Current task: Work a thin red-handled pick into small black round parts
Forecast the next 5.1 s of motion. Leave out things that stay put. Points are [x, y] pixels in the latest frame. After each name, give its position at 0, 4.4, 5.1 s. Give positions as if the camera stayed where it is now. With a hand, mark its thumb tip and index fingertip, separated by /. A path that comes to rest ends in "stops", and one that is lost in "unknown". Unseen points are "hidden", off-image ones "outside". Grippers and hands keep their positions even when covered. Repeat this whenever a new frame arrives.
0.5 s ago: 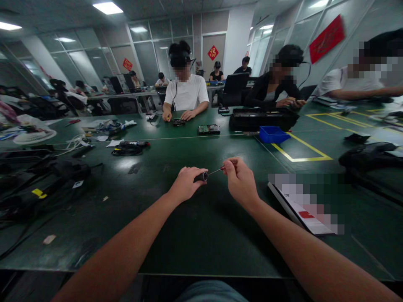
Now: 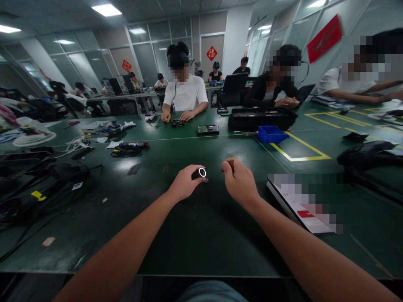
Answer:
small black cylindrical part with silver rim: [200, 173] [51, 198] [196, 166]
left hand: [204, 178]/[205, 169] [56, 190]/[52, 185] [200, 172]/[203, 157]

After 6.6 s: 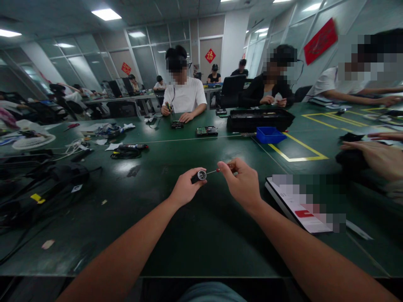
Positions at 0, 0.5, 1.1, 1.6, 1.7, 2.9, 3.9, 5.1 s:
thin red-handled pick: [216, 171] [213, 173] [215, 174] [222, 169] [222, 169] [221, 169] [225, 166] [224, 166]
small black cylindrical part with silver rim: [200, 176] [199, 176] [199, 175] [202, 175] [202, 175] [205, 180] [193, 165] [145, 169]
tiny round metal insert: [201, 175] [201, 175] [201, 175] [205, 174] [206, 174] [208, 180] [214, 180] hidden
left hand: [206, 181]/[207, 170] [205, 181]/[206, 170] [204, 181]/[205, 170] [206, 178]/[210, 168] [207, 179]/[210, 170] [208, 184]/[210, 174] [200, 162]/[200, 163] [150, 160]/[152, 161]
right hand: [220, 163]/[224, 172] [216, 170]/[217, 172] [220, 169]/[214, 166] [232, 157]/[227, 163] [234, 157]/[229, 162] [227, 161]/[224, 164] stops

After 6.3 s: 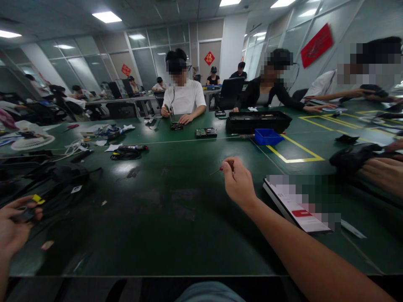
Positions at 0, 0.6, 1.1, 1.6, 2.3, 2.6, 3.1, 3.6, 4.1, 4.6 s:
thin red-handled pick: [221, 169] [221, 169] [220, 170] [221, 169] [219, 171] [216, 175] [215, 170] [212, 172] stops
small black cylindrical part with silver rim: [24, 216] [51, 204] [76, 193] [149, 169] [201, 179] [196, 175] stops
right hand: [224, 163]/[221, 166] [224, 163]/[221, 166] [224, 163]/[221, 166] [225, 163]/[222, 166] [220, 165]/[218, 167] [220, 163]/[218, 169] [221, 164]/[218, 165] [215, 165]/[222, 176] [216, 172]/[212, 171] [218, 169]/[213, 168]

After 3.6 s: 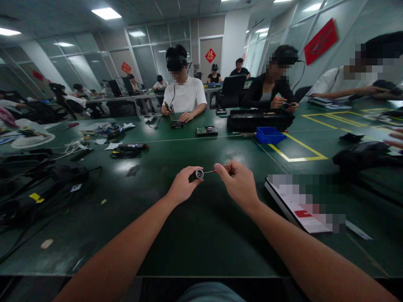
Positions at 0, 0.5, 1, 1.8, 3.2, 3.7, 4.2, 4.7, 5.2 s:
thin red-handled pick: [213, 171] [213, 171] [213, 172] [221, 168] [221, 170] [220, 169] [223, 170] stops
small black cylindrical part with silver rim: [197, 174] [197, 175] [197, 175] [201, 175] [202, 173] [203, 177] [197, 167] [200, 171] [205, 178]
tiny round metal insert: [200, 174] [199, 174] [199, 174] [204, 174] [205, 172] [206, 177] [210, 181] [210, 181] hidden
left hand: [201, 180]/[203, 169] [201, 179]/[203, 169] [202, 179]/[203, 169] [203, 179]/[206, 170] [204, 177]/[208, 168] [205, 183]/[208, 174] [204, 172]/[202, 163] [207, 174]/[208, 174] [211, 182]/[210, 179]
right hand: [216, 164]/[222, 175] [216, 171]/[213, 170] [218, 168]/[213, 167] [233, 158]/[227, 163] [231, 157]/[228, 164] [227, 159]/[224, 165] stops

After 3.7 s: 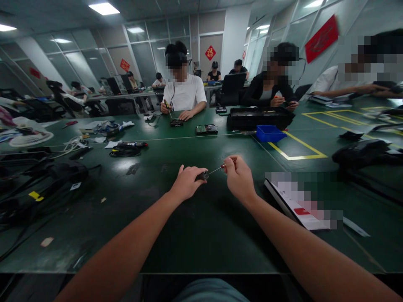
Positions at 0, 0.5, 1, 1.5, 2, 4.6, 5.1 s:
small black cylindrical part with silver rim: [203, 175] [197, 165] [200, 170] [205, 176] [147, 169] hidden hidden
left hand: [205, 181]/[208, 172] [204, 171]/[203, 162] [207, 172]/[208, 172] [211, 180]/[210, 178] [152, 160]/[154, 161] unknown

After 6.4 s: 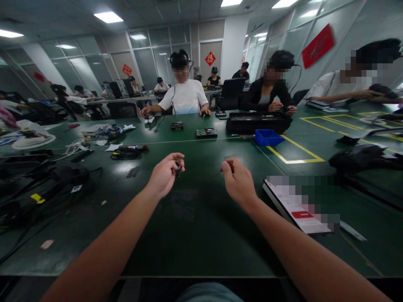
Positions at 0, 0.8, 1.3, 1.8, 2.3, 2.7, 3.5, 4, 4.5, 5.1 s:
small black cylindrical part with silver rim: [178, 168] [202, 174] [203, 174] [203, 176] [203, 175] [203, 176] [201, 176] [200, 173] [201, 178] [201, 178]
tiny round metal insert: hidden [204, 173] [205, 174] [206, 175] [204, 174] [206, 175] [204, 175] [202, 172] [204, 178] [208, 181]
left hand: [178, 168]/[182, 158] [206, 180]/[208, 168] [207, 179]/[209, 168] [209, 180]/[210, 170] [207, 179]/[209, 169] [206, 181]/[210, 171] [206, 181]/[208, 170] [205, 179]/[206, 169] [203, 183]/[207, 173] [204, 183]/[206, 173]
right hand: [224, 163]/[222, 167] [229, 160]/[225, 163] [228, 160]/[225, 163] [219, 166]/[222, 170] [223, 165]/[220, 166] [232, 159]/[227, 164] [220, 164]/[222, 170] [225, 163]/[222, 163] [232, 159]/[227, 165] [227, 162]/[224, 166]

